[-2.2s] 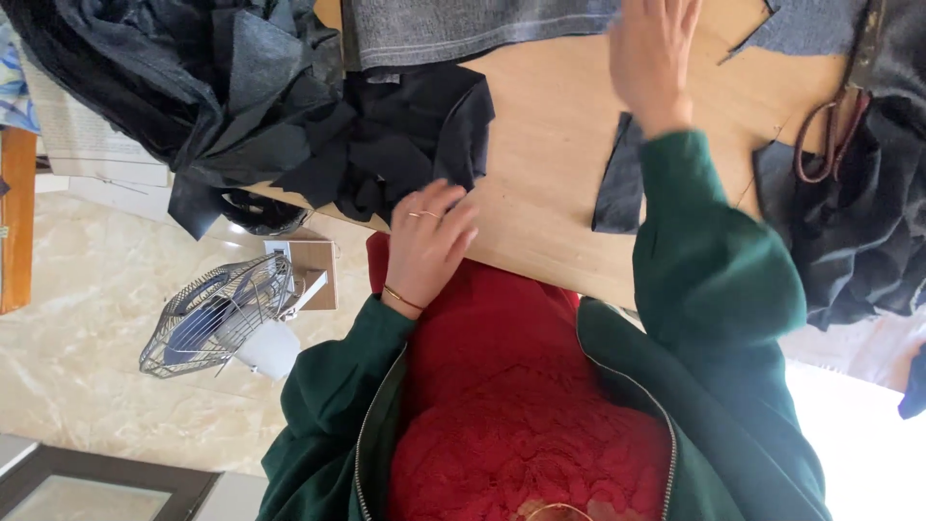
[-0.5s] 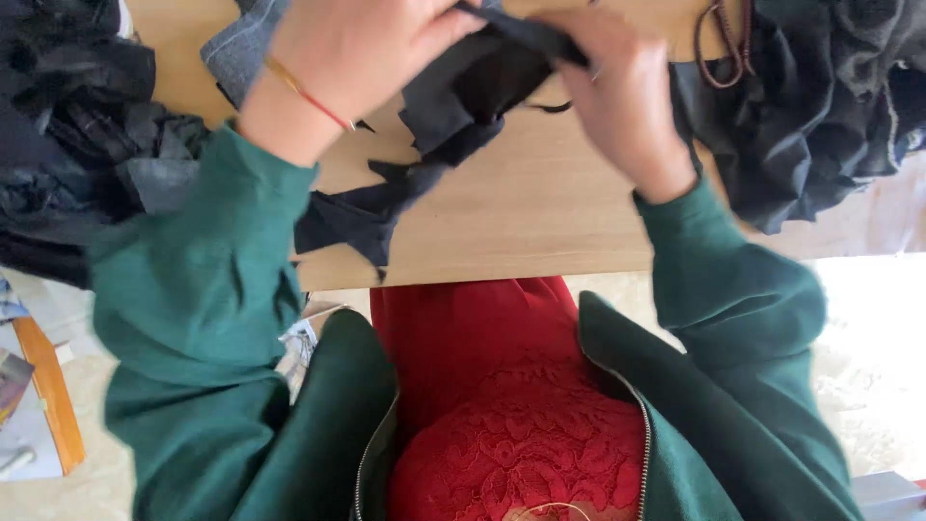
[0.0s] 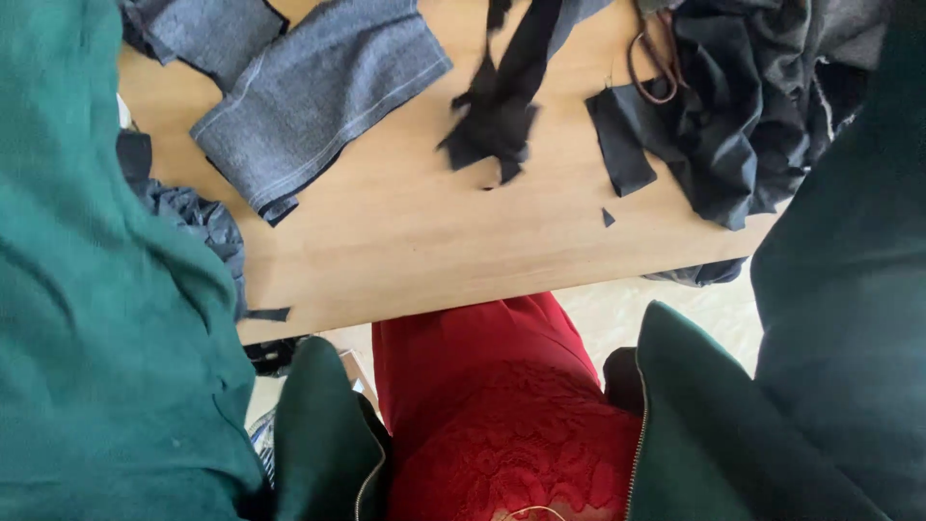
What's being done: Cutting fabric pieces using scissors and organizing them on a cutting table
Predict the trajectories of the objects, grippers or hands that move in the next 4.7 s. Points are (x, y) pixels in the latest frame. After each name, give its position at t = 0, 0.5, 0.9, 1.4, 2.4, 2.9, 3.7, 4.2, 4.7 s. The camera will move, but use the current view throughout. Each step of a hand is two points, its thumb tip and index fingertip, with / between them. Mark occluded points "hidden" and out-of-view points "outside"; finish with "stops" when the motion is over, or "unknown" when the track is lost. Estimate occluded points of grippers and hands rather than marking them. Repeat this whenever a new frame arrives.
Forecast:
black fabric piece: (476, 112) (564, 68) (479, 162) (479, 208) (460, 172) (464, 170) (474, 168) (464, 155) (512, 184)

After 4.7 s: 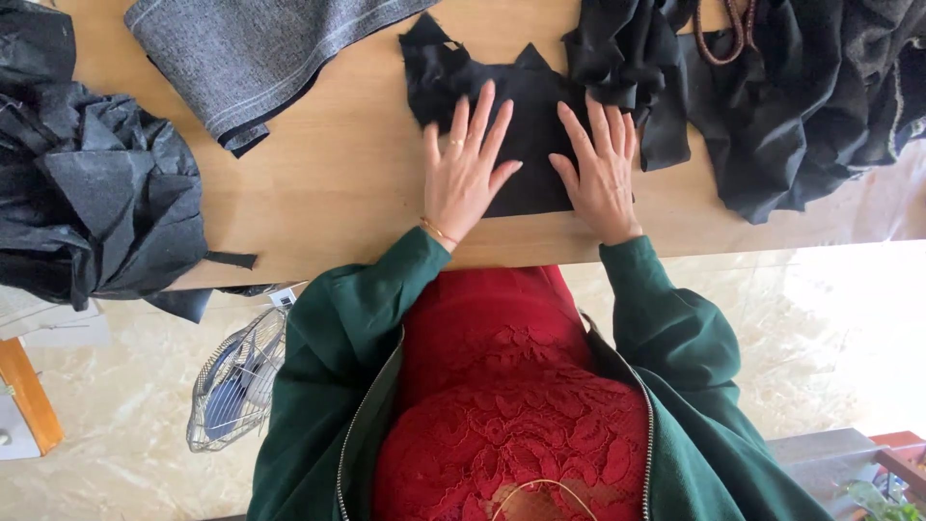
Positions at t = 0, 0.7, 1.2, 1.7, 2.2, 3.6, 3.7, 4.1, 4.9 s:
black fabric piece: (524, 137) (514, 137) (514, 137) (514, 137) (514, 137) (554, 158) (549, 143) (548, 153) (543, 157)
gray fabric panel with chalk lines: (253, 51) outside outside (356, 23) (398, 144) stops
left hand: (518, 159)/(508, 100) (297, 65)/(315, 6) (240, 51)/(255, 6) (137, 61)/(150, 37) (256, 195)/(276, 198) (531, 154)/(528, 91) (531, 155)/(523, 93) (530, 155)/(522, 93) (466, 146)/(442, 93)
right hand: (552, 152)/(563, 106) outside unknown

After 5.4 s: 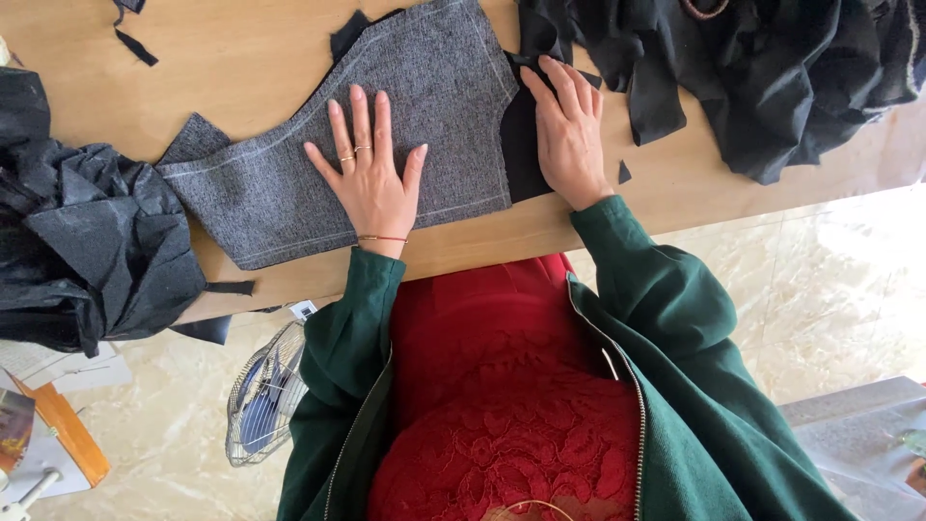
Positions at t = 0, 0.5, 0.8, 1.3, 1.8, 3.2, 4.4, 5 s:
large tailor's scissors: (705, 7) (705, 7) (705, 7) (705, 7) (705, 7) (813, 33) (575, 313) (556, 314)
left hand: (426, 142)/(379, 94) (399, 138)/(347, 95) (483, 146)/(441, 91) (514, 141)/(489, 84) (543, 140)/(511, 81) (487, 185)/(493, 177) (539, 186)/(527, 121) (522, 163)/(514, 107)
right hand: (543, 105)/(526, 71) (546, 103)/(529, 69) (580, 91)/(562, 72) (549, 103)/(546, 72) (630, 79)/(626, 49) outside (591, 344)/(560, 321) (578, 340)/(542, 310)

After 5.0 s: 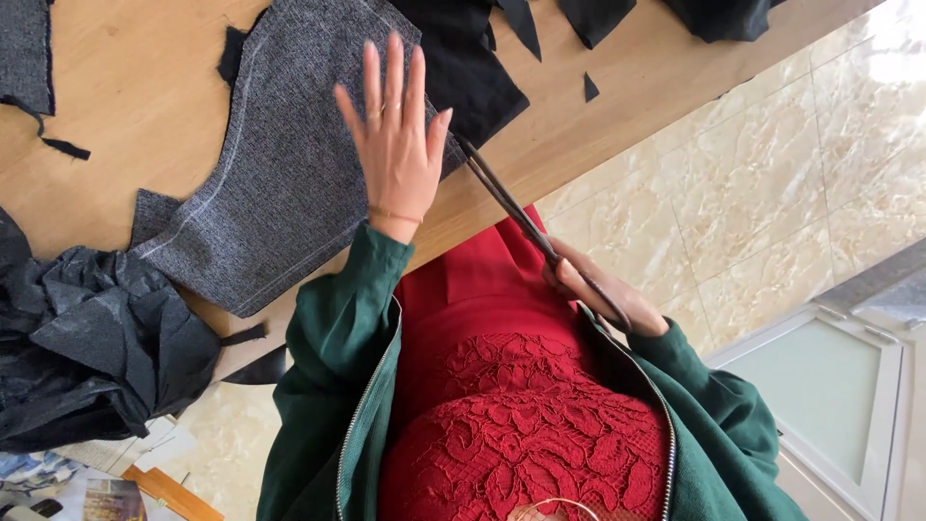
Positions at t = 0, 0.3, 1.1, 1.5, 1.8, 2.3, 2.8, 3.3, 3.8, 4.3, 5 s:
gray fabric panel with chalk lines: (297, 162) (297, 162) (304, 159) (302, 145) (300, 140) (297, 119) (307, 114) (303, 119) (300, 117) (302, 120) (305, 144)
large tailor's scissors: (547, 249) (537, 242) (518, 228) (502, 211) (483, 208) (448, 204) (424, 191) (400, 181) (393, 175) (412, 175) (496, 98)
left hand: (449, 108)/(419, 52) (470, 186)/(451, 163) (453, 162)/(448, 152) (447, 160)/(443, 155) (429, 156)/(423, 157) (406, 150)/(400, 149) (381, 145)/(379, 141) (362, 135)/(361, 131) (358, 133)/(360, 130) (359, 134)/(359, 130) (388, 144)/(387, 134)
right hand: (562, 267)/(526, 249) (536, 255)/(518, 221) (529, 240)/(502, 231) (501, 220)/(493, 234) (496, 219)/(477, 238) (456, 215)/(435, 236) (429, 207)/(404, 225) (401, 196)/(379, 212) (394, 192)/(373, 211) (419, 190)/(392, 207) (504, 109)/(498, 140)

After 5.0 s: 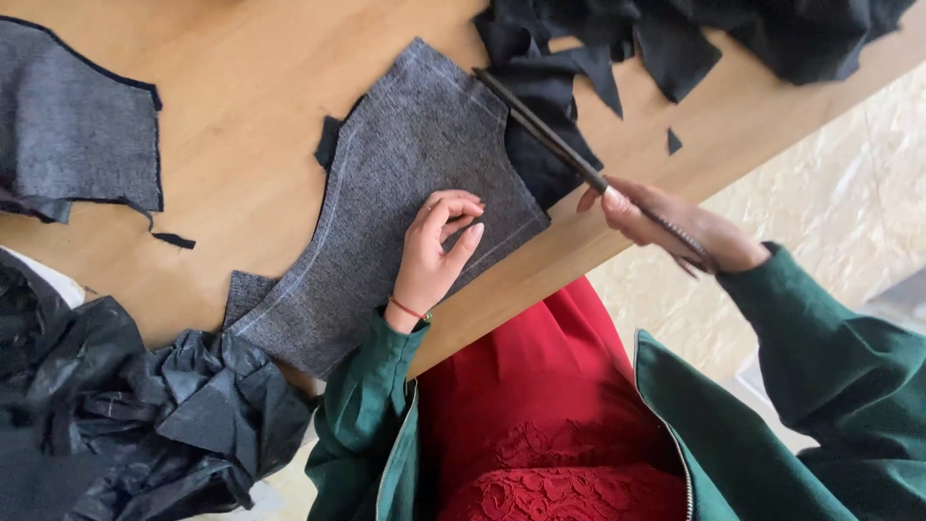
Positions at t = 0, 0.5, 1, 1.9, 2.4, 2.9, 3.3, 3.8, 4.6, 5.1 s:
black fabric piece: (543, 145) (543, 145) (543, 145) (543, 145) (543, 145) (543, 145) (543, 145) (543, 145) (543, 145) (464, 158)
gray fabric panel with chalk lines: (383, 217) (383, 217) (383, 217) (422, 215) (399, 233) (409, 230) (413, 212) (390, 229) (356, 255) (346, 246)
large tailor's scissors: (596, 181) (603, 183) (598, 184) (644, 253) (634, 274) (625, 306) (626, 323) (630, 334) (591, 336) (578, 324)
left hand: (481, 225)/(478, 215) (475, 213)/(478, 203) (473, 213)/(477, 202) (413, 106)/(428, 104) (340, 266)/(346, 273) (415, 121)/(431, 83) (437, 99)/(449, 96) (371, 203)/(385, 203) (502, 262)/(501, 250) (494, 250)/(502, 252)
right hand: (602, 189)/(586, 210) (611, 183)/(599, 223) (588, 190)/(593, 214) (659, 279)/(615, 255) (649, 299)/(605, 286) (635, 331)/(597, 310) (632, 353)/(605, 329) (643, 365)/(608, 336) (591, 354)/(568, 312) (576, 351)/(567, 316)

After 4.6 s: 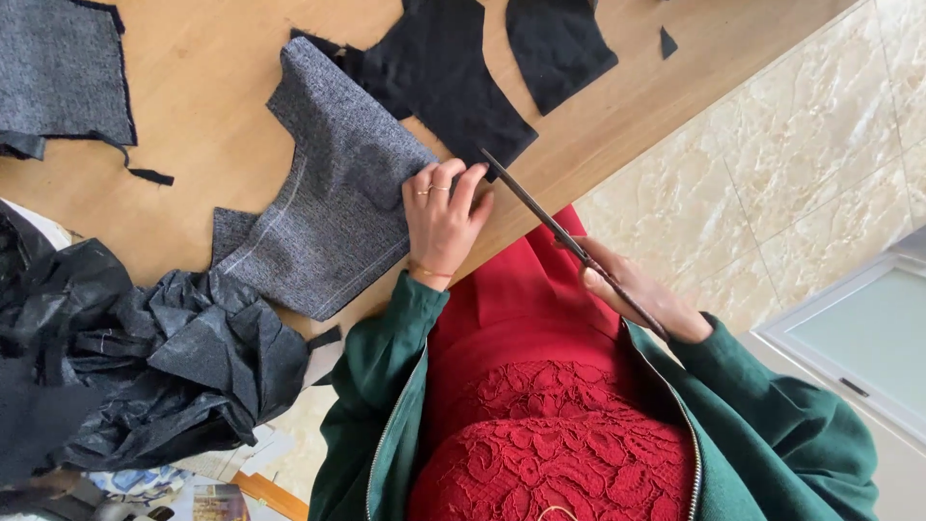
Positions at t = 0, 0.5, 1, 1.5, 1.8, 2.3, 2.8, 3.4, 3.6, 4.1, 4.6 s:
black fabric piece: (441, 80) (442, 70) (440, 68) (431, 51) (425, 45) (422, 45) (419, 48) (421, 51) (415, 48) (392, 49) (360, 43)
gray fabric panel with chalk lines: (340, 195) (323, 182) stops
large tailor's scissors: (582, 255) (570, 248) (537, 234) (498, 217) (481, 215) (451, 200) (447, 190) (423, 163) (414, 152) (415, 136) (574, 12)
left hand: (486, 184)/(483, 168) (477, 173)/(485, 172) (469, 174)/(471, 174) (450, 174)/(446, 170) (437, 168)/(432, 167) (393, 155)/(391, 155) (378, 154)/(375, 148) (360, 153)/(364, 144) (357, 150)/(359, 139) (352, 143)/(350, 130) (372, 140)/(324, 109)
right hand: (581, 270)/(558, 235) (567, 272)/(560, 244) (536, 248)/(531, 252) (505, 233)/(496, 257) (490, 224)/(471, 253) (457, 204)/(428, 230) (447, 194)/(430, 226) (426, 165)/(391, 198) (423, 148)/(387, 187) (435, 121)/(389, 169) (540, 66)/(590, 25)

